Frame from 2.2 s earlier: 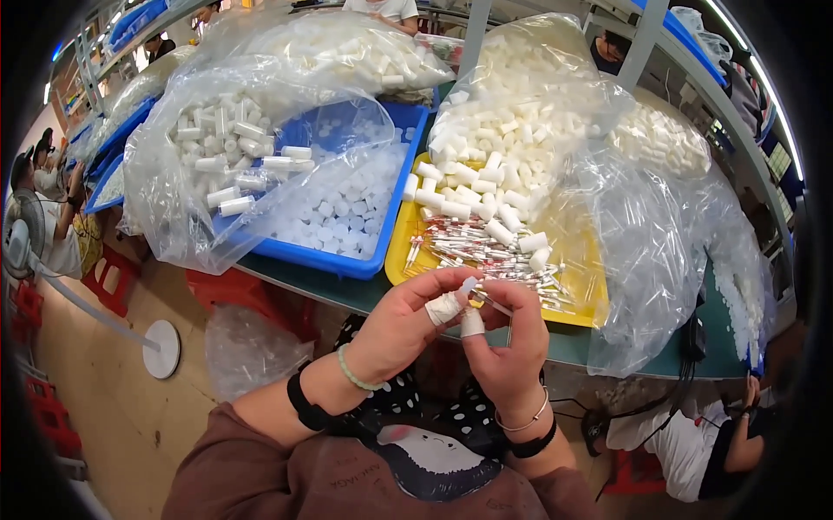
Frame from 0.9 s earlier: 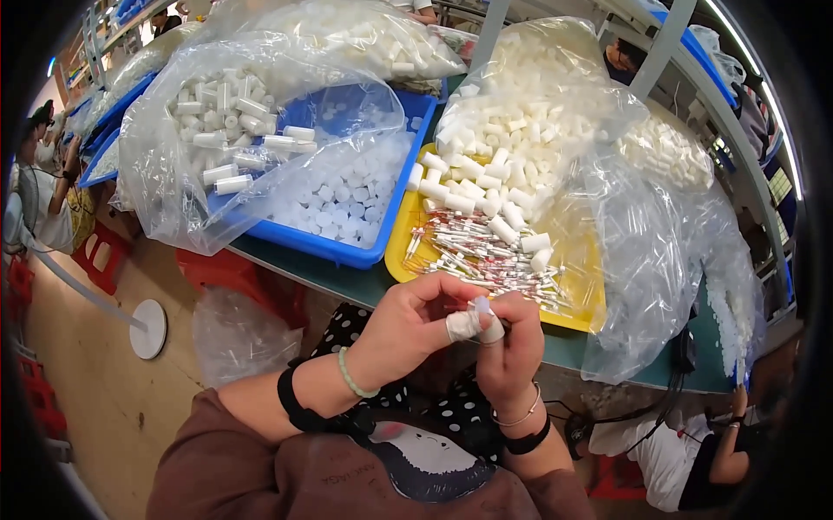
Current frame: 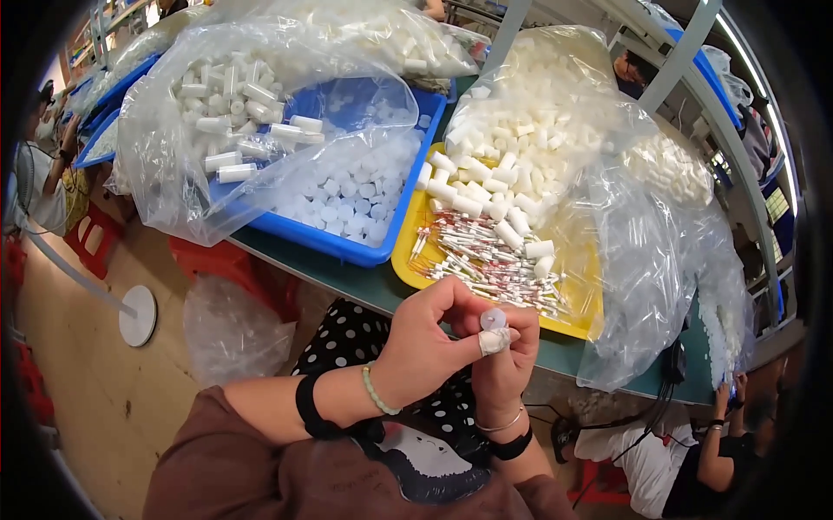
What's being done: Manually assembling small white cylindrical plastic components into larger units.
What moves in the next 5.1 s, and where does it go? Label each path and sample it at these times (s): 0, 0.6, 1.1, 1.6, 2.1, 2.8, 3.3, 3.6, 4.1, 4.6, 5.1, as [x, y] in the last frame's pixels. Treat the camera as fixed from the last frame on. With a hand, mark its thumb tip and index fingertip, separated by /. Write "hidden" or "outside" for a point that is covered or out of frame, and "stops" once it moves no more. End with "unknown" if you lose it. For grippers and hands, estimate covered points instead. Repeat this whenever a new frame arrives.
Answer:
translucent round plastic cap: [493, 320] [469, 288] [459, 268] [470, 273] [480, 313] [482, 313] [481, 313] [481, 317] [484, 322] [486, 323] [497, 334]
thin white rod with wire leads: hidden hidden hidden [485, 293] [494, 323] hidden hidden hidden hidden hidden hidden
white foam cylinder: [539, 248] [533, 260] [528, 271] [490, 311] [500, 328] [497, 332] [491, 331] [500, 337] [498, 338] [502, 338] [507, 344]
left hand: [501, 335]/[484, 314] [471, 305]/[472, 274] [470, 288]/[469, 256] [462, 280]/[469, 257] [473, 327]/[486, 294] [478, 331]/[485, 299] [478, 325]/[483, 301] [479, 329]/[483, 301] [479, 333]/[485, 307] [481, 339]/[484, 308] [504, 355]/[493, 325]
right hand: [497, 327]/[493, 317] [565, 270]/[552, 234] [537, 285]/[538, 257] [490, 319]/[486, 286] [514, 308]/[489, 310] [485, 338]/[491, 314] [486, 334]/[485, 316] [483, 343]/[494, 317] [494, 340]/[494, 317] [480, 345]/[495, 315] [504, 339]/[498, 321]

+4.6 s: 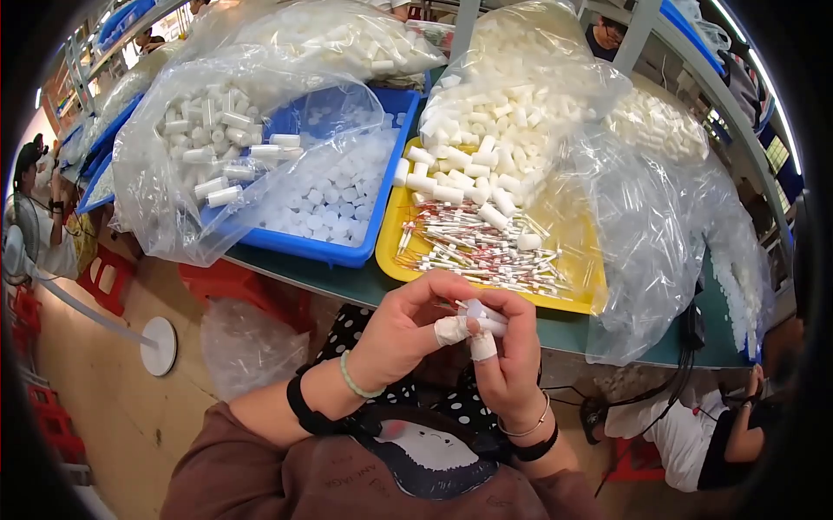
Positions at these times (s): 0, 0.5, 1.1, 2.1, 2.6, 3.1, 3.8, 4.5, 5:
translucent round plastic cap: [474, 309] [487, 319] [489, 313] [448, 289] [443, 257] [437, 254] [443, 256] [488, 306] hidden
white foam cylinder: [492, 322] [498, 328] hidden [467, 311] [465, 278] [461, 269] [465, 276] [498, 313] [493, 324]
clear plastic tube: hidden hidden hidden hidden [533, 271] [482, 302] [489, 293] hidden hidden
left hand: [468, 325]/[470, 294] [494, 340]/[481, 310] [485, 331]/[491, 302] [447, 288]/[460, 266] [439, 256]/[454, 235] [432, 255]/[441, 227] [440, 256]/[453, 234] [457, 304]/[498, 279] [478, 329]/[510, 319]
right hand: [472, 332]/[483, 300] [495, 323]/[488, 306] [501, 308]/[492, 308] [579, 257]/[571, 236] [547, 289]/[554, 261] [472, 326]/[490, 321] [487, 313]/[506, 290] [493, 315]/[489, 297] [479, 336]/[471, 319]

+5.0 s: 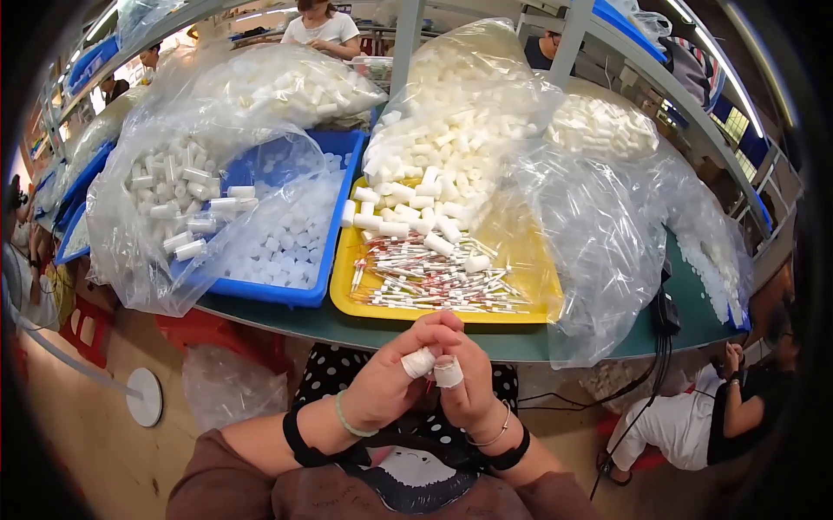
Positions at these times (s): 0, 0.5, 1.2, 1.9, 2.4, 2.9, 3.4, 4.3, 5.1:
translucent round plastic cap: hidden hidden hidden hidden [440, 341] [454, 345] [449, 349] [440, 354] [431, 308]
white foam cylinder: [444, 346] [440, 357] hidden hidden hidden hidden hidden hidden [425, 332]
left hand: [430, 352]/[461, 339] [424, 349]/[456, 343] [427, 386]/[451, 361] [414, 380]/[428, 352] [424, 360]/[437, 334] [449, 384]/[466, 333] [455, 389]/[472, 332] [423, 366]/[436, 339] [414, 298]/[446, 290]
right hand: [431, 358]/[424, 344] [429, 361]/[422, 345] [411, 373]/[410, 352] [422, 366]/[417, 359] [486, 321]/[423, 338] [464, 339]/[441, 371] [450, 348]/[450, 374] [482, 319]/[428, 351] [426, 359]/[426, 330]

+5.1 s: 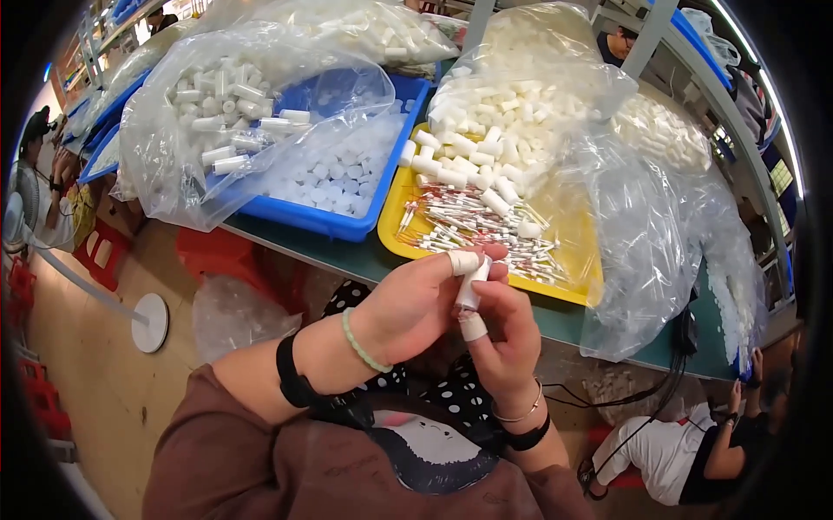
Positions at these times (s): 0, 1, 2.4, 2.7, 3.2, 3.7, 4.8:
translucent round plastic cap: [483, 263] [465, 255] hidden hidden hidden hidden hidden
clear plastic tube: [469, 294] [463, 274] hidden hidden hidden hidden hidden
translucent round plastic cap: hidden hidden hidden hidden [394, 215] [420, 215] [459, 252]
thin white rod with wire leads: hidden hidden hidden hidden hidden [508, 191] [535, 277]
left hand: [468, 248]/[498, 248] [444, 239]/[474, 245] [347, 200]/[359, 195] [346, 185]/[360, 168] [388, 228]/[397, 201] [413, 226]/[428, 199] [455, 263]/[467, 235]
right hand: [466, 316]/[475, 284] [456, 310]/[458, 277] [470, 224]/[465, 210] [462, 228]/[460, 220] [464, 220]/[464, 214] [503, 206]/[503, 194] [522, 278]/[539, 268]

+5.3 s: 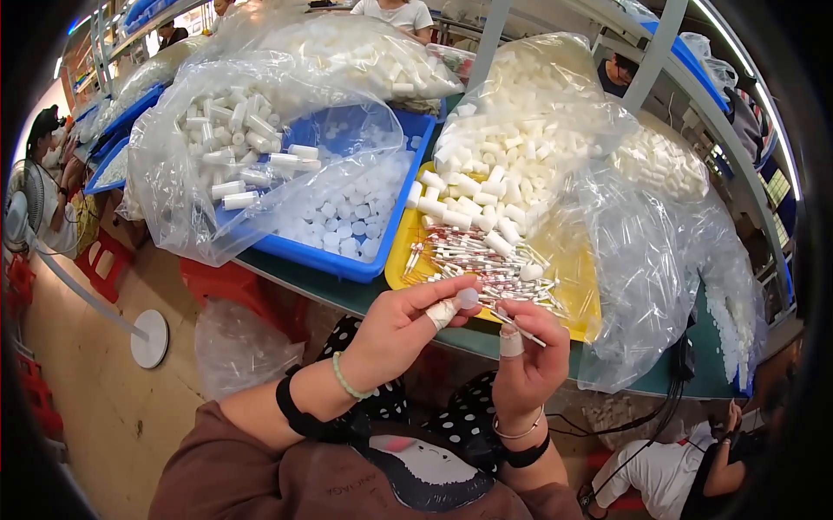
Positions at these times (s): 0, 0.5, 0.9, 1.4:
thin white rod with wire leads: [519, 330] [534, 320] [526, 328] [487, 313]
right hand: [505, 327]/[521, 317] [518, 321]/[534, 308] [515, 329]/[530, 317] [492, 332]/[504, 311]

